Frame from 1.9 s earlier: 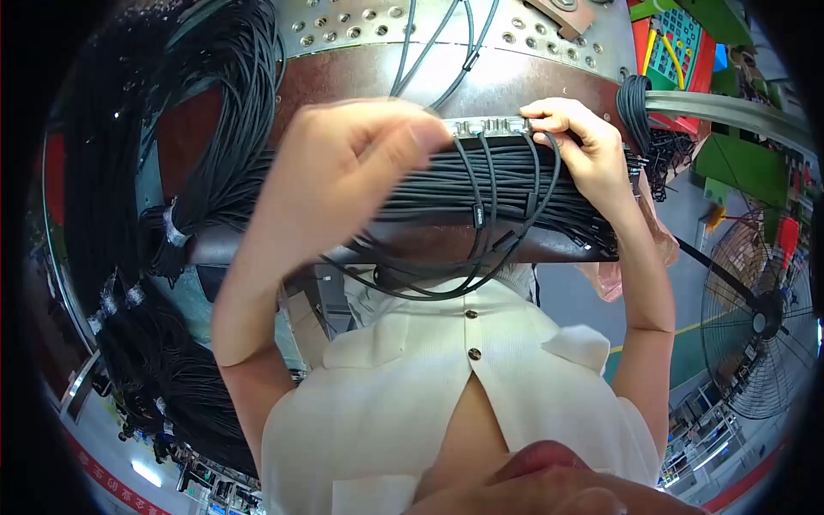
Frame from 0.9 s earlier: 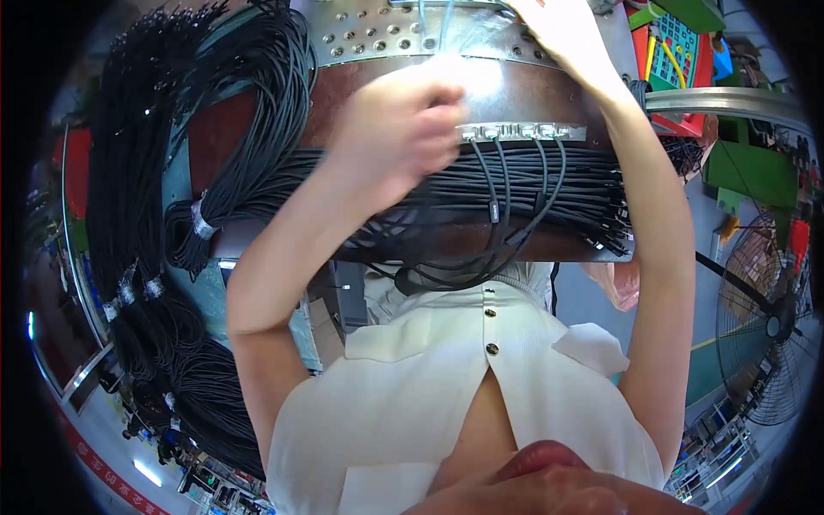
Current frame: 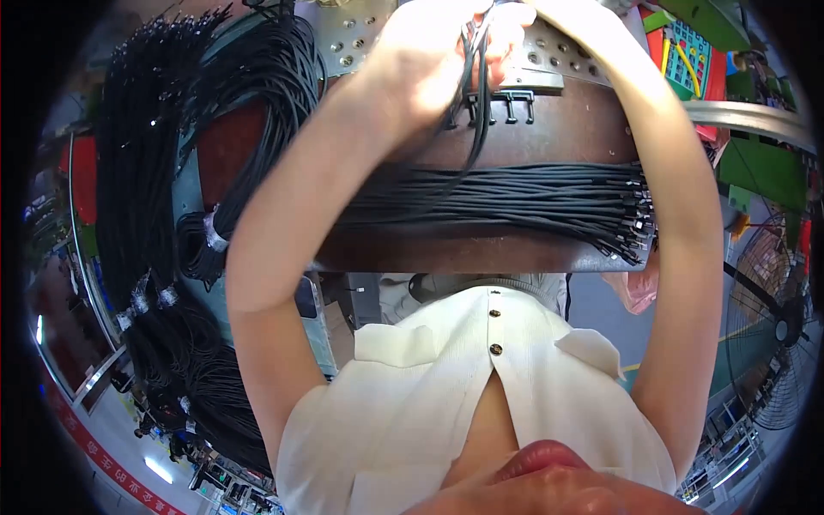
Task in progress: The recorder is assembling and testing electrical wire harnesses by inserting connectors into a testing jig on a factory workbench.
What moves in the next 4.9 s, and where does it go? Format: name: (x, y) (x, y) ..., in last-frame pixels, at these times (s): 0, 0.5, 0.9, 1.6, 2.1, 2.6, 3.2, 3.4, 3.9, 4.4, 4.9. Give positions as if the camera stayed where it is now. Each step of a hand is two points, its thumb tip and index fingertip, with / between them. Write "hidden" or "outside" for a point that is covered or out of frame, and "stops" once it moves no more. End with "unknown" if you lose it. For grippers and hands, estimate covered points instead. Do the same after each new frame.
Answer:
black plastic comb-shaped runner: (492, 103) (492, 103) (492, 103) (492, 103) (492, 103) (492, 103) (482, 106) (495, 123) (498, 114) hidden hidden
small bunch of black cables: (476, 77) (479, 72) (478, 75) (470, 81) (470, 81) (470, 81) (405, 120) (381, 103) (386, 93) (371, 98) (255, 91)
large tied bundle of black cables: (431, 196) (431, 196) (431, 196) (431, 196) (431, 196) (431, 196) (431, 196) (431, 196) (431, 196) (431, 196) (417, 166)
left hand: (500, 4)/(527, 23) outside outside (373, 275)/(365, 267) (357, 257)/(356, 247) (380, 261)/(371, 252) (390, 208)/(374, 149) (333, 174)/(326, 130) (319, 162)/(317, 130) (303, 143)/(310, 120) (254, 83)/(245, 92)
right hand: outside outside outside (642, 244)/(648, 229) (591, 246)/(594, 230) (628, 241)/(634, 226) (522, 122)/(532, 106) (549, 124)/(558, 117) (537, 121)/(538, 104) (555, 237)/(591, 165) (589, 205)/(598, 173)

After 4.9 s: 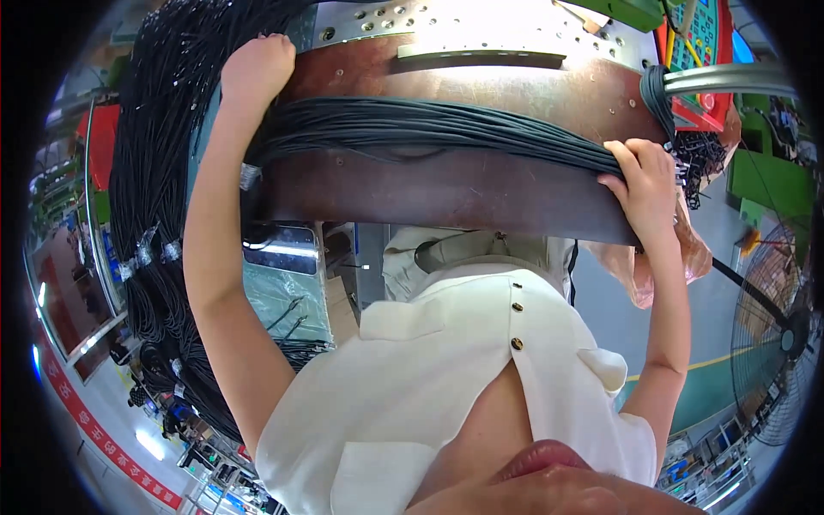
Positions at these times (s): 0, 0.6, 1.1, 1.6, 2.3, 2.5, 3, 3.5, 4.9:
slotted metal jig bar: (480, 54) (475, 44) (500, 69) (518, 83) stops
small bunch of black cables: (283, 51) (386, 28) stops
small bunch of black cables: hidden hidden hidden hidden (574, 164) (529, 149) (475, 137) (485, 146) (505, 142)
left hand: (283, 44)/(274, 54) (320, 122)/(321, 102) (333, 114)/(326, 101) (307, 107)/(308, 97) (586, 184)/(589, 202) (531, 165)/(545, 171) (482, 149)/(503, 144) (482, 149)/(512, 165) (500, 135)/(531, 167)
right hand: (600, 179)/(609, 145) (510, 67)/(515, 33) (513, 70)/(520, 54) (530, 104)/(528, 95) (668, 124)/(649, 99) (586, 77)/(525, 94) (499, 103)/(484, 107) (539, 86)/(538, 59) (537, 95)/(526, 68)

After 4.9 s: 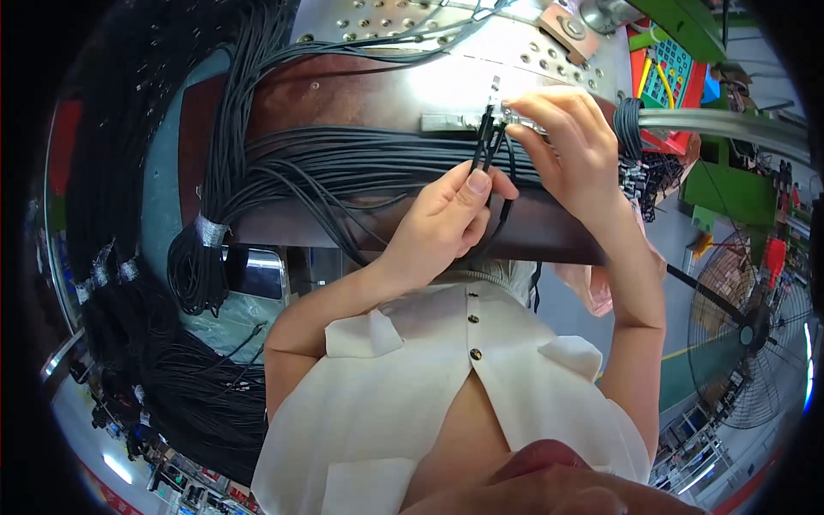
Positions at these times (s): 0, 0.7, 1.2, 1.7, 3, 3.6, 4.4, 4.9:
yellow-handled cutters: (657, 79) (657, 79) (657, 79) (657, 79) (657, 79) (658, 75) (551, 177) (551, 178)
small bunch of black cables: (487, 174) (489, 195) (514, 195) (508, 209) (513, 200) (515, 200) (505, 210) (508, 212)
left hand: (486, 170)/(510, 199) (466, 132)/(512, 140) (490, 155)/(512, 194) (504, 161)/(515, 180) (498, 149)/(521, 176) (497, 151)/(520, 154) (494, 156)/(508, 145) (494, 156)/(509, 141)
right hand: (520, 127)/(516, 102) (545, 147)/(533, 124) (542, 130)/(536, 109) (541, 159)/(544, 144) (701, 164)/(678, 145) (650, 85)/(671, 68) (559, 187)/(552, 137) (555, 185)/(549, 137)

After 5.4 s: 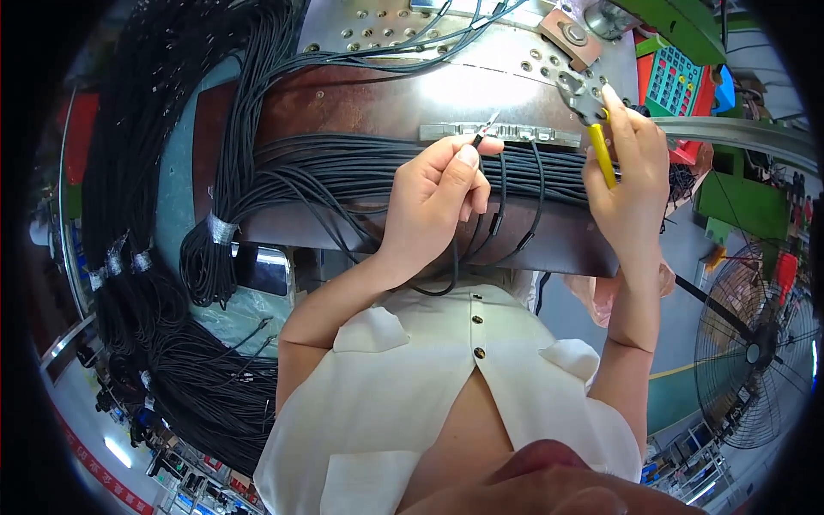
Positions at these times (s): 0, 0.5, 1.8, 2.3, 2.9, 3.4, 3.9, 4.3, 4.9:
slotted metal jig bar: hidden hidden hidden hidden hidden hidden (447, 37) (458, 74) (458, 74)
slotted metal jig bar: (501, 133) (501, 133) (501, 133) (501, 133) (501, 133) (501, 133) (501, 133) (494, 135) (487, 112)
black plastic comb-shaped runner: hidden hidden hidden hidden hidden hidden (460, 47) (476, 98) (476, 98)
yellow-handled cutters: (600, 135) (696, 144) (664, 87) stops
small bunch of black cables: (393, 58) (393, 58) (393, 58) (393, 58) (415, 56) (480, 71) (294, 118) (272, 60) (272, 60)
small bunch of black cables: (492, 221) (498, 222) (503, 231) (503, 238) (495, 231) (497, 231) (497, 231) (487, 239) (494, 223)
left hand: (469, 152)/(497, 148) (485, 145)/(507, 136) (439, 211)/(438, 223) (427, 294)/(421, 295) (471, 5)/(479, 11) (510, 8)/(537, 32) (268, 63)/(267, 94) (120, 68)/(117, 71) (385, 123)/(398, 143)
right hand: (608, 153)/(616, 97) (715, 110)/(719, 108) (562, 177)/(563, 166) (583, 151)/(575, 134) (552, 145)/(545, 133) outside (508, 51)/(501, 47) (509, 149)/(501, 122) (513, 122)/(507, 105)

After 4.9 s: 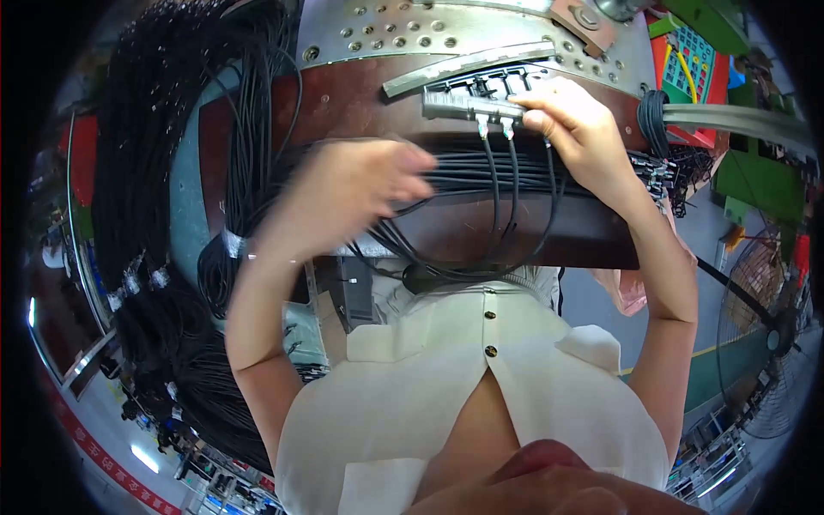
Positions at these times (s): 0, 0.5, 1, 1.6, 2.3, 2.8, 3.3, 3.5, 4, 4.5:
slotted metal jig bar: (496, 109) (505, 5) hidden hidden hidden hidden hidden hidden hidden hidden
black plastic comb-shaped runner: (483, 84) (483, 84) (483, 84) (483, 84) (483, 84) (483, 84) (483, 84) (483, 84) (546, 98) hidden
small bunch of black cables: (512, 225) (460, 62) (488, 68) (498, 91) (488, 86) (488, 86) (488, 86) (488, 86) (409, 106) (397, 116)
left hand: (388, 130)/(405, 148) outside outside outside (371, 293)/(369, 280) (353, 247)/(350, 238) (322, 229)/(336, 215) (430, 297)/(440, 269) (440, 191)/(415, 123) (358, 159)/(361, 148)
right hand: (524, 115)/(516, 97) outside outside outside (674, 243)/(678, 231) (587, 255)/(590, 242) (592, 251)/(602, 238) (585, 286)/(575, 262) (574, 105)/(583, 90) (581, 107)/(575, 82)

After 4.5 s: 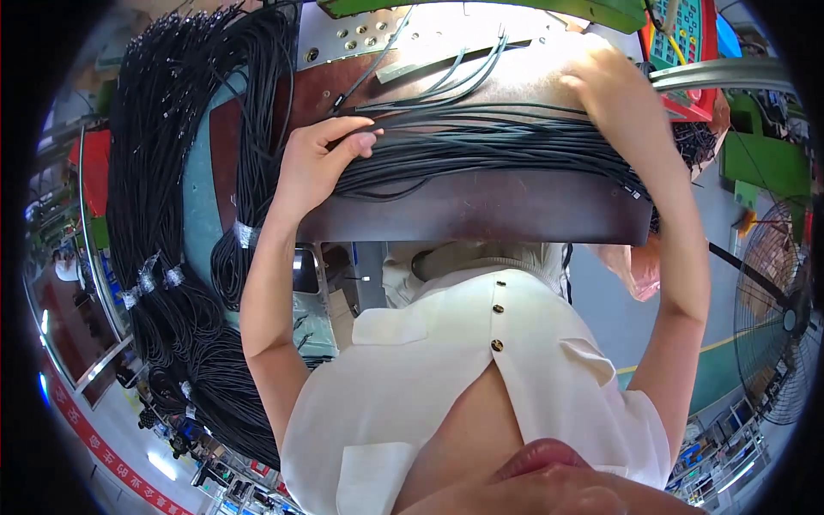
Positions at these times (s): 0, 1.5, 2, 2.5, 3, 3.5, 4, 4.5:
small bunch of black cables: hidden (513, 155) (478, 146) (480, 169) (480, 188) (487, 176) (494, 177) (509, 196)
left hand: (369, 139)/(372, 131) (519, 164)/(538, 174) (486, 150)/(507, 156) (481, 148)/(506, 174) (487, 176)/(507, 199) (499, 174)/(515, 197) (496, 159)/(522, 178) (468, 150)/(500, 169)
right hand: (576, 86)/(569, 63) (536, 100)/(517, 82) (527, 138)/(518, 109) (506, 154)/(504, 135) (520, 117)/(514, 107) (504, 114)/(496, 111) (537, 112)/(529, 90) (538, 122)/(530, 109)

